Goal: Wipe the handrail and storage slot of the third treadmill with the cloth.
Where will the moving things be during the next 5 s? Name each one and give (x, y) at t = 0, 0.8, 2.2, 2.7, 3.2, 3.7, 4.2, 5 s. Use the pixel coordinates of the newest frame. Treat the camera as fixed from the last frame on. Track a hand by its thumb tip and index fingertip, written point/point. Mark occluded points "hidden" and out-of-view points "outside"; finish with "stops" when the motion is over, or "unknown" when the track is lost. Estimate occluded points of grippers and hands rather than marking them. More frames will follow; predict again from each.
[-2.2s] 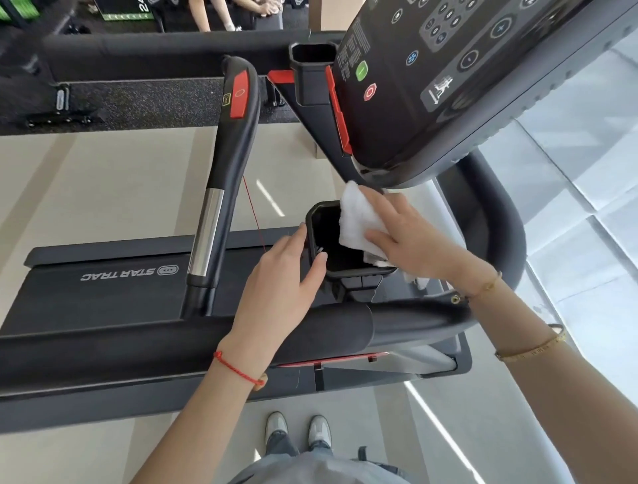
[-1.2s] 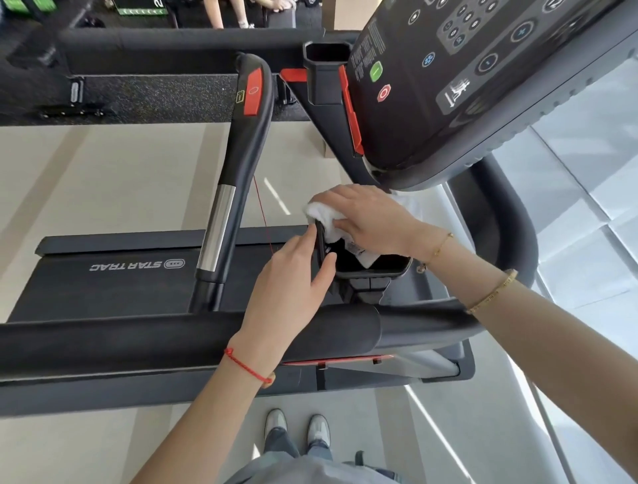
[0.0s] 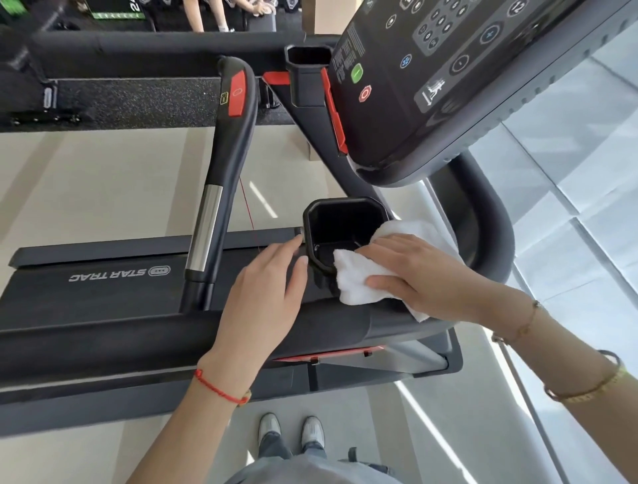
white cloth: (365, 273) (322, 197) (369, 225) (331, 261) (330, 255) (327, 204) (321, 216) (366, 222)
left hand: (302, 257)/(302, 230) (317, 249)/(304, 219) (319, 248)/(307, 218) (294, 235)/(302, 209) (300, 241)/(303, 212) (320, 247)/(304, 207) (320, 249)/(302, 213) (320, 251)/(306, 214)
right hand: (367, 276)/(360, 259) (325, 198)/(320, 175) (369, 223)/(377, 192) (329, 262)/(327, 240) (326, 261)/(336, 249) (331, 212)/(319, 179) (325, 212)/(310, 188) (362, 218)/(371, 189)

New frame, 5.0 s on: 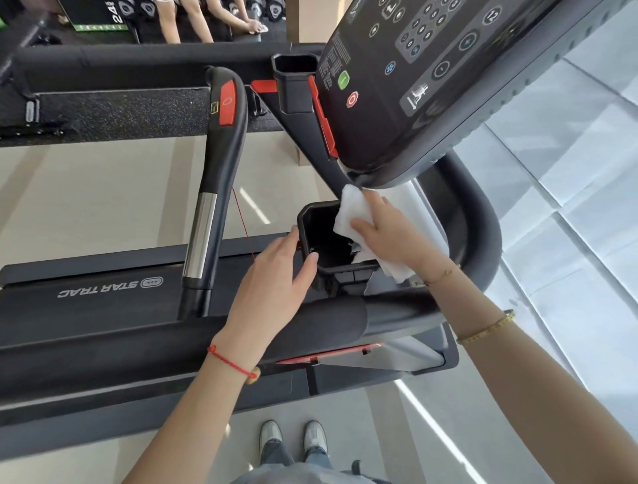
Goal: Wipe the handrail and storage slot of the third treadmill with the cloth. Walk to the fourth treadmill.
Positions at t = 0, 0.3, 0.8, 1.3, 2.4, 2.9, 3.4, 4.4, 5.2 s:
white cloth: (358, 222) (382, 247) (346, 264) (299, 319) outside outside outside outside outside
left hand: (315, 252)/(300, 217) (313, 251)/(307, 221) (293, 264)/(291, 241) (215, 317)/(220, 298) outside outside outside outside outside
right hand: (354, 218)/(361, 190) (387, 248)/(380, 219) (350, 268)/(352, 259) (299, 337)/(280, 303) outside outside outside outside outside

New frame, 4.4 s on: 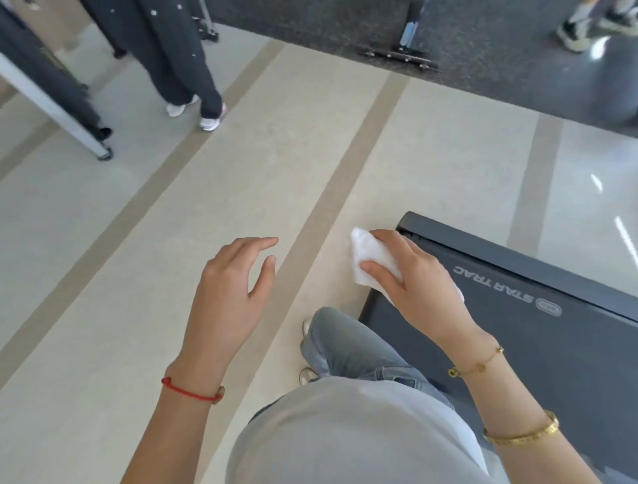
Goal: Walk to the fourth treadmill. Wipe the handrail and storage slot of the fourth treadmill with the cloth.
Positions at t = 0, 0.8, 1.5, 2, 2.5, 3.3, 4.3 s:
white cloth: (376, 257) (492, 67) (604, 4) outside outside outside outside
left hand: (268, 260)/(275, 244) (435, 22)/(442, 21) outside outside outside outside outside
right hand: (367, 261)/(371, 239) (486, 63)/(495, 60) outside/(612, 4) outside outside outside outside

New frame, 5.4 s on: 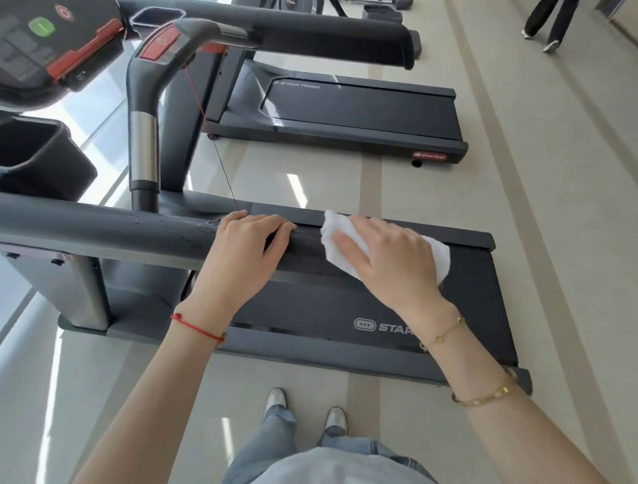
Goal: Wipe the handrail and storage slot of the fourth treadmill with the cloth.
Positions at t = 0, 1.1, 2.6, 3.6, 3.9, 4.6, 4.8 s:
white cloth: (346, 240) (359, 251) (292, 235) (183, 227) (210, 213) (176, 217) (212, 229)
left hand: (283, 221)/(290, 228) (313, 242)/(318, 232) (198, 237)/(203, 214) (137, 219)/(157, 211) (137, 220)/(155, 211) (140, 220)/(156, 217) (170, 226)/(189, 219)
right hand: (339, 233)/(354, 235) (357, 248)/(365, 234) (289, 227)/(300, 219) (178, 224)/(193, 203) (207, 202)/(228, 223) (166, 213)/(190, 202) (204, 227)/(226, 209)

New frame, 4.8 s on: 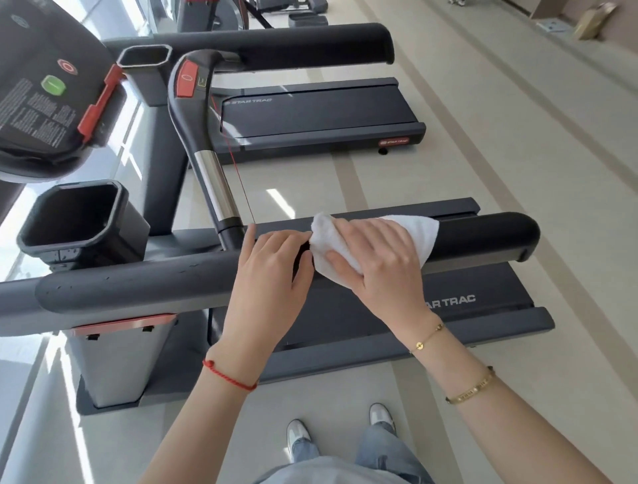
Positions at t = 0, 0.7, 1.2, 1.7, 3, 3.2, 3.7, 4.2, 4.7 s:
white cloth: (335, 245) (508, 207) (514, 208) (478, 215) (187, 262) (97, 277) (64, 282) (60, 281) (169, 270)
left hand: (303, 252)/(311, 241) (463, 228)/(450, 217) (461, 227)/(451, 219) (452, 230)/(441, 216) (84, 273)/(103, 261) (50, 272)/(72, 256) (24, 281)/(47, 279) (19, 281)/(17, 305) (127, 269)/(143, 261)
right hand: (332, 244)/(339, 223) (511, 197)/(498, 210) (516, 196)/(499, 202) (486, 207)/(472, 209) (181, 258)/(194, 237) (93, 279)/(107, 252) (64, 285)/(71, 256) (57, 281)/(68, 254) (176, 274)/(167, 246)

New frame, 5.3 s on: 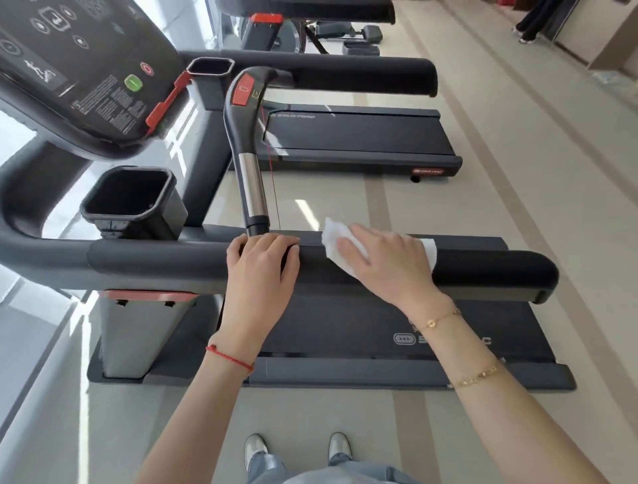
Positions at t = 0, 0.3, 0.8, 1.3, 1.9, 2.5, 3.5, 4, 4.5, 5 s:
white cloth: (344, 244) (386, 256) (474, 256) (520, 249) (442, 246) (270, 254) (96, 246) (142, 161) (157, 177) (151, 183)
left hand: (289, 248)/(294, 245) (318, 249)/(321, 246) (422, 252)/(417, 247) (453, 256)/(446, 247) (388, 257)/(388, 248) (237, 255)/(246, 245) (45, 238)/(69, 233) (73, 181)/(86, 169) (100, 189)/(106, 177) (103, 190)/(106, 169)
right hand: (346, 238)/(357, 247) (390, 254)/(390, 238) (481, 253)/(480, 241) (523, 239)/(514, 251) (452, 237)/(447, 244) (272, 256)/(266, 232) (85, 248)/(100, 229) (139, 158)/(139, 137) (149, 167)/(144, 154) (152, 186)/(148, 153)

